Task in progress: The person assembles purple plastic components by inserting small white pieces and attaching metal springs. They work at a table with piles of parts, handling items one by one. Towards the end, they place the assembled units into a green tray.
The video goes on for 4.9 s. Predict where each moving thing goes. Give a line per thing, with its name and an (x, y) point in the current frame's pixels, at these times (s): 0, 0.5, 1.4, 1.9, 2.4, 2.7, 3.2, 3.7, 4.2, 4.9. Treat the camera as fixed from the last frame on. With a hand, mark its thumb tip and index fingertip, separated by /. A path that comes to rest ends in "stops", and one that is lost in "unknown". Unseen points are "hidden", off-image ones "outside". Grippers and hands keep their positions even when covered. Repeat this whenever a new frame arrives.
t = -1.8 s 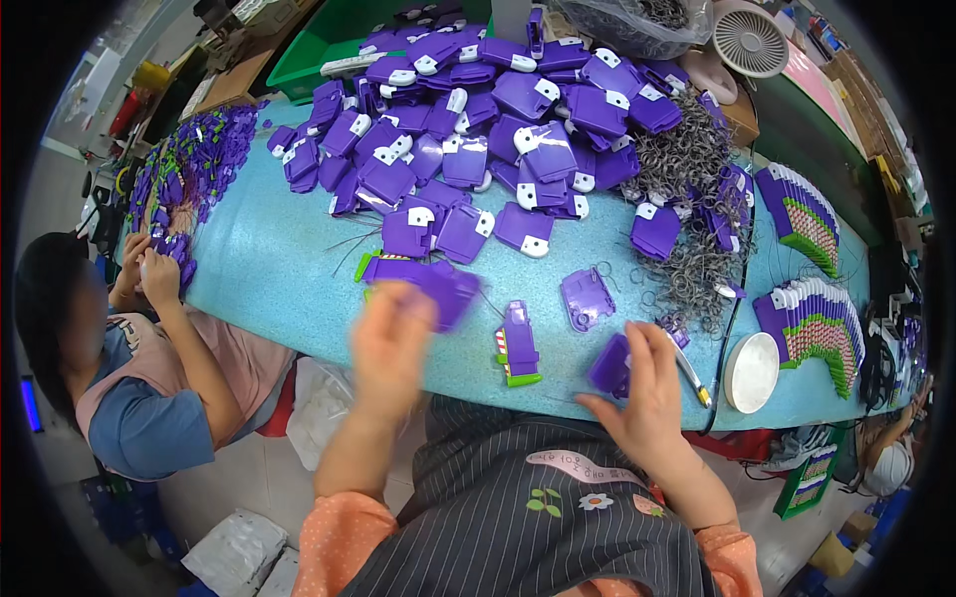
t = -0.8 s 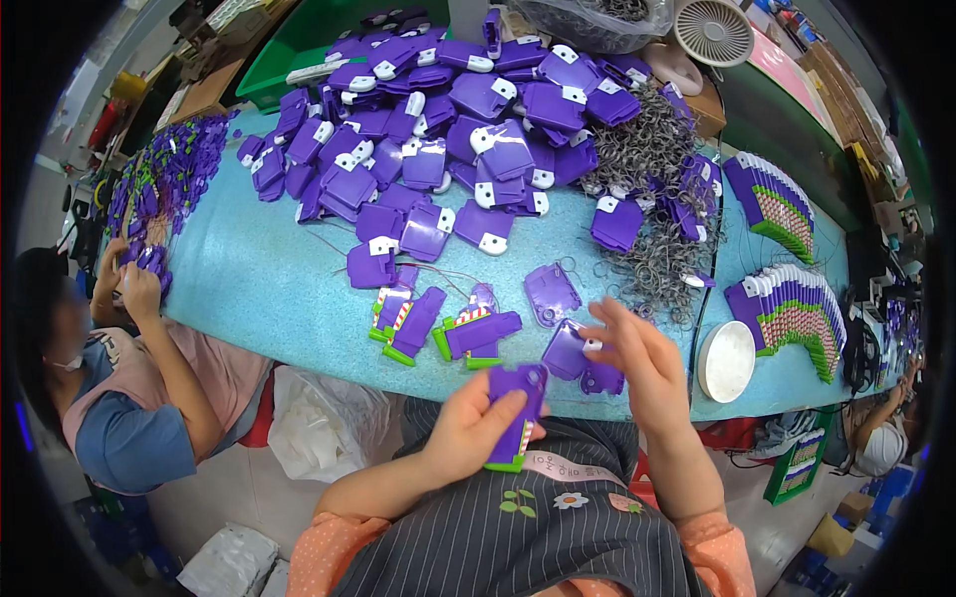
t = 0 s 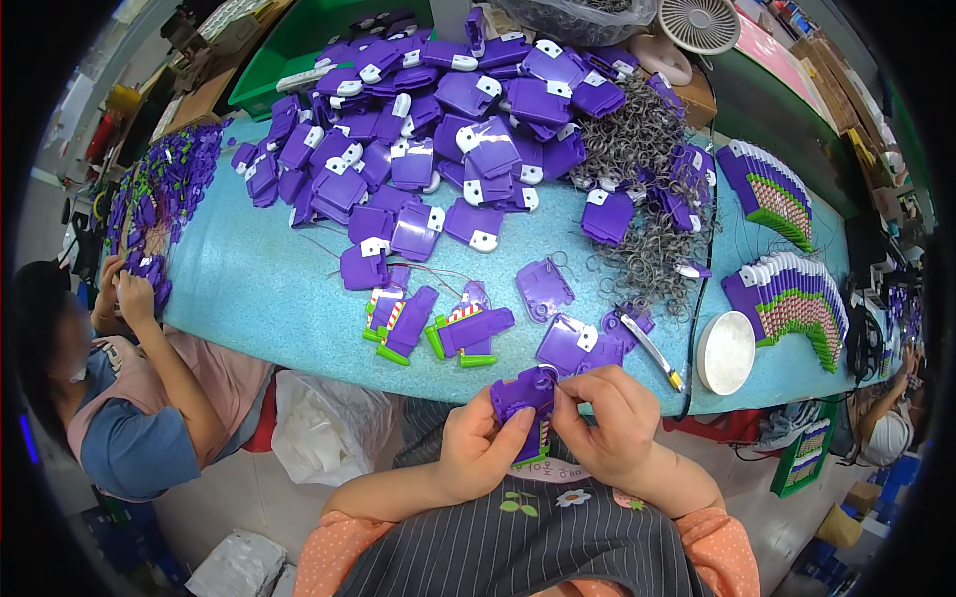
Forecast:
purple plastic base plate: (524, 396) (535, 398) (538, 402) (536, 401) (558, 452) (482, 379) (530, 381) (588, 403) (598, 410) (576, 398)
purple wing with green striped edge: (530, 434) (533, 441) (539, 443) (539, 437) (541, 460) (502, 421) (538, 429) (585, 452) (584, 445) (559, 425)
metal torsion spring: hidden hidden hidden hidden hidden hidden (728, 358) (730, 386) (618, 404) hidden
left hand: (525, 416)/(535, 385) (533, 417)/(554, 388) (543, 422)/(553, 394) (539, 422)/(545, 391) (543, 463)/(555, 434) (490, 401)/(495, 363) (530, 401)/(542, 370) (582, 430)/(599, 392) (580, 435)/(602, 402) (570, 414)/(572, 383)
right hand: (564, 391)/(572, 386) (574, 385)/(586, 381) (572, 393)/(589, 389) (566, 392)/(584, 385) (586, 295)/(595, 305) (533, 253)/(569, 261) (744, 358)/(742, 357) (742, 395)/(736, 398) (638, 401)/(640, 393) (595, 399)/(596, 374)

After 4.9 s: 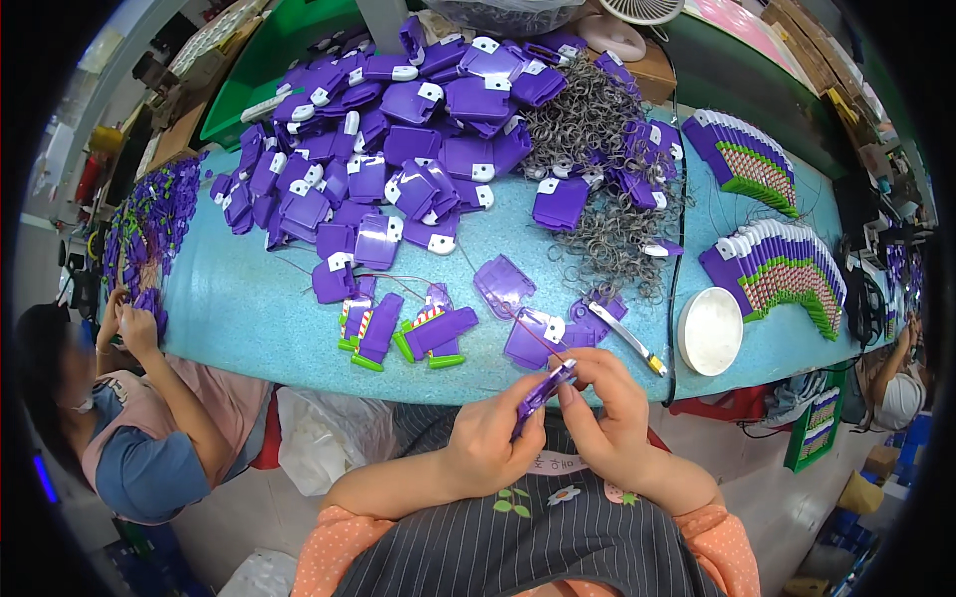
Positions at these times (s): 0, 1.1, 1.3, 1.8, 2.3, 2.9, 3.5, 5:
purple plastic base plate: (544, 391) (511, 411) (529, 418) (534, 409) (540, 428) (531, 392) (614, 360) hidden
purple wing with green striped edge: (527, 419) (512, 466) (529, 471) (524, 463) (534, 459) (556, 420) (615, 396) hidden
purple cover with white corner: (535, 339) (576, 358) (549, 415) (540, 409) (544, 421) (533, 386) (618, 353) hidden
left hand: (540, 407)/(538, 376) (515, 447)/(522, 396) (536, 450)/(546, 401) (543, 431)/(544, 407) (535, 442)/(541, 413) (530, 394)/(532, 375) (530, 369)/(507, 306) (447, 389)/(452, 350)
right hand: (564, 391)/(562, 366) (578, 375)/(586, 356) (568, 413)/(561, 390) (556, 403)/(560, 365) (560, 422)/(574, 411) (556, 435)/(565, 416) (623, 369)/(633, 343) (523, 411)/(536, 333)

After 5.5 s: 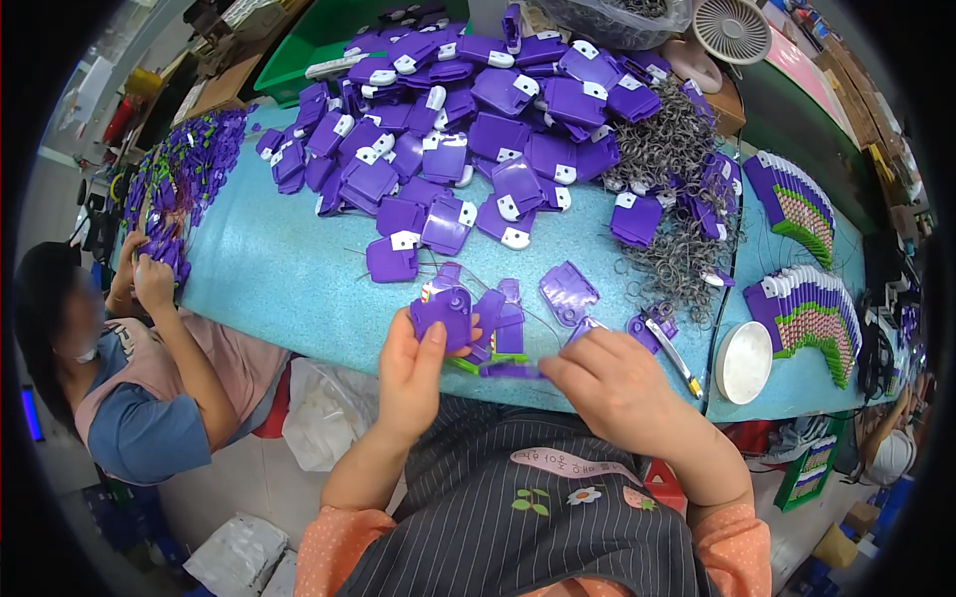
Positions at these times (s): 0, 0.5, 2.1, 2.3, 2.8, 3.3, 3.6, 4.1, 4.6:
purple plastic base plate: (442, 318) (545, 400) (550, 394) (555, 393) (553, 385) (552, 390) (542, 394) (520, 361) (546, 369)
purple wing with green striped edge: (511, 369) (533, 432) (544, 450) (533, 420) (570, 433) (557, 440) (550, 440) (536, 413) (556, 422)
metal blade tool with yellow end: (674, 357) (674, 357) (674, 357) (674, 357) (674, 357) (677, 350) (647, 314) (620, 286) (711, 339)
glossy purple plastic plate: (651, 328) (651, 328) (651, 328) (651, 328) (651, 328) (651, 328) (651, 328) (562, 242) (554, 245)
left hand: (445, 322)/(458, 308) (539, 409)/(550, 393) (550, 420)/(569, 393) (546, 413)/(548, 380) (557, 415)/(569, 377) (553, 412)/(567, 381) (545, 412)/(557, 383) (524, 380)/(534, 348) (548, 386)/(556, 357)
right hand: (570, 387)/(552, 359) (605, 359)/(596, 347) (626, 318)/(634, 302) (574, 405)/(573, 374) (582, 398)/(574, 375) (698, 349)/(698, 339) (660, 319)/(655, 305) (628, 326)/(645, 326) (699, 373)/(701, 384)

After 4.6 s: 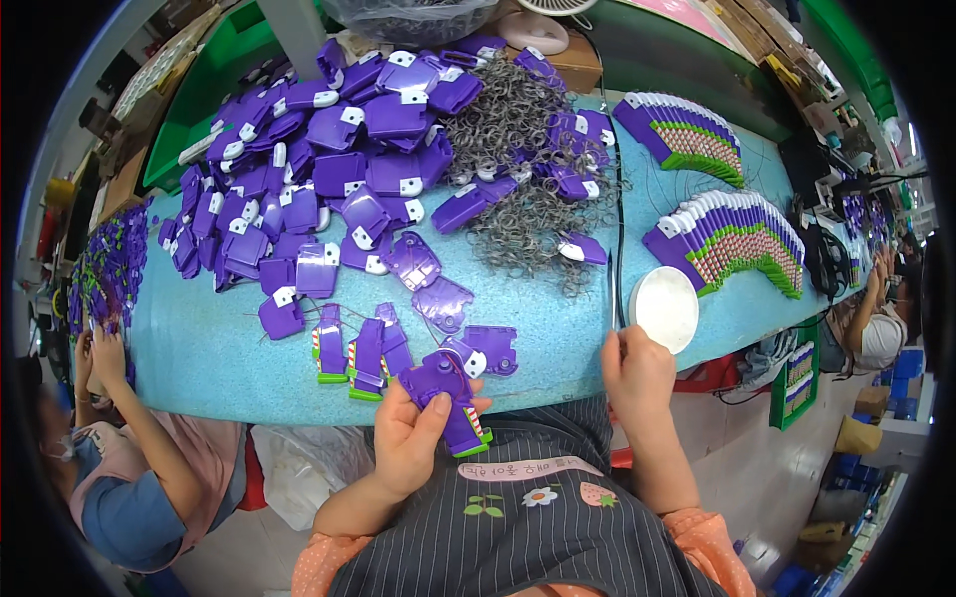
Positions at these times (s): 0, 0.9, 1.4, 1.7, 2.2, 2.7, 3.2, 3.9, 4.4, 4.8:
purple plastic base plate: (436, 381) (403, 387) (431, 400) (463, 402) (509, 393) (537, 441) (470, 395) (430, 427) (478, 417) (495, 428)
purple wing with green striped edge: (463, 428) (435, 431) (461, 445) (482, 448) (511, 446) (517, 483) (487, 438) (462, 476) (481, 473) (497, 479)
purple cover with white corner: (462, 358) (462, 358) (462, 358) (462, 358) (462, 358) (462, 358) (462, 358) (438, 366) (499, 401) (481, 423)
metal torsion spring: hidden hidden (692, 300) (690, 300) (537, 393) (560, 436) (486, 376) (437, 409) (489, 398) hidden
left hand: (441, 397)/(444, 366) (409, 402)/(414, 373) (438, 418)/(443, 387) (470, 423)/(474, 387) (506, 422)/(522, 381) (523, 464)/(547, 435) (478, 421)/(473, 379) (438, 450)/(439, 410) (484, 450)/(486, 400) (505, 465)/(508, 410)
right hand: (613, 335)/(621, 345) (650, 175)/(648, 174) (698, 297)/(715, 302) (705, 302)/(712, 310) (552, 396)/(551, 392) (565, 408)/(569, 406) (490, 392)/(481, 379) (462, 390)/(473, 350) (541, 406)/(542, 375) (512, 423)/(499, 395)

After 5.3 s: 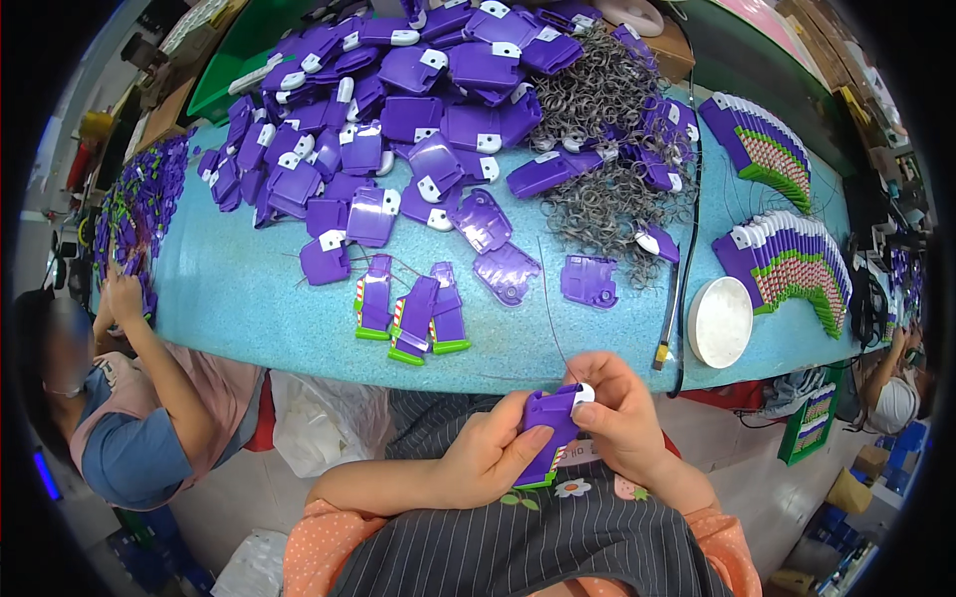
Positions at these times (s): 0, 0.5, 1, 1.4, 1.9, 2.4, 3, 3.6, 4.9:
purple plastic base plate: (551, 413) (549, 410) (534, 385) (544, 384) (714, 112) hidden hidden hidden hidden
purple wing with green striped edge: (538, 463) (549, 440) (560, 417) (571, 400) hidden hidden hidden hidden hidden
purple cover with white corner: (557, 410) (554, 404) (538, 380) (547, 379) (714, 107) hidden hidden hidden hidden
purple plastic base plate: hidden hidden hidden hidden hidden (575, 415) (523, 364) (387, 326) (498, 358)
purple cover with white corner: hidden hidden hidden hidden hidden (575, 404) (552, 386) (556, 334) (556, 334)
purple wing with green striped edge: (447, 309) (447, 309) (447, 309) (447, 309) (447, 309) (447, 309) (447, 309) (472, 308) (498, 414)
left hand: (544, 432)/(549, 405) (550, 416)/(559, 390) (533, 394)/(539, 373) (549, 400)/(547, 368) (442, 185)/(426, 140) (537, 403)/(564, 395) (500, 381)/(507, 328) (383, 332)/(393, 309) (495, 368)/(512, 347)
right hand: (571, 405)/(572, 374) (564, 420)/(582, 400) (559, 432)/(566, 418) (559, 412)/(565, 393) (722, 116)/(733, 115) (621, 448)/(586, 323) (540, 412)/(569, 349) (500, 360)/(493, 336) (569, 351)/(564, 319)

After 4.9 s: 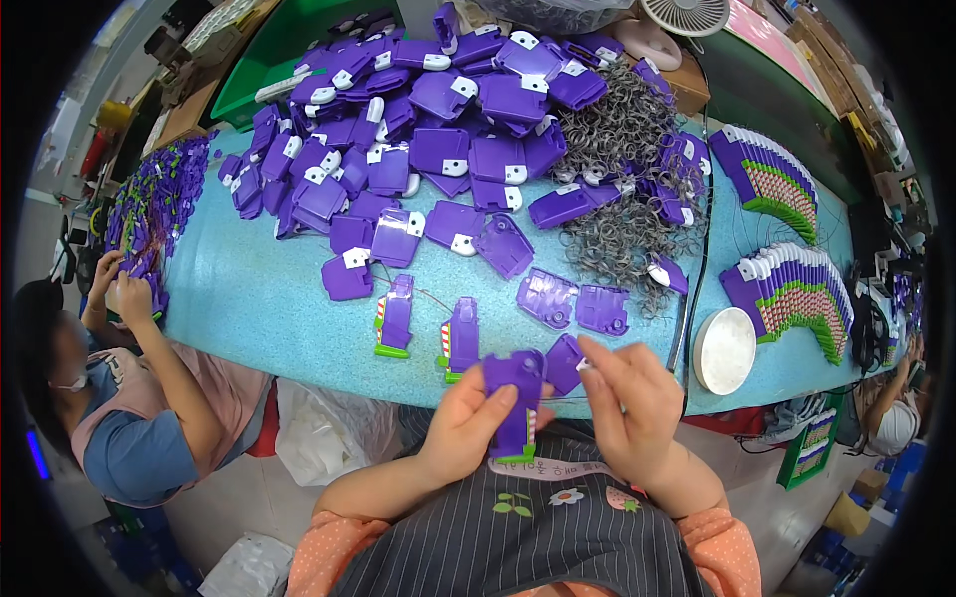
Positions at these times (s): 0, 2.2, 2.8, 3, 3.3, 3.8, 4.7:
purple plastic base plate: (514, 379) (535, 377) (492, 386) (477, 380) (528, 347) (572, 335) (576, 392)
purple wing with green striped edge: (512, 433) (554, 426) (516, 435) (509, 431) (546, 411) (576, 413) (591, 434)
metal torsion spring: hidden hidden hidden hidden (588, 361) (629, 352) (731, 352)
left hand: (511, 389)/(527, 369) (539, 405)/(548, 367) (497, 404)/(502, 368) (481, 399)/(486, 359) (530, 366)/(543, 340) (567, 356)/(586, 330) (570, 414)/(588, 383)
right hand: (584, 375)/(581, 345) (554, 398)/(549, 377) (626, 204)/(632, 201) (627, 260)/(628, 246) (591, 379)/(594, 369) (645, 358)/(638, 355) (746, 369)/(751, 367)

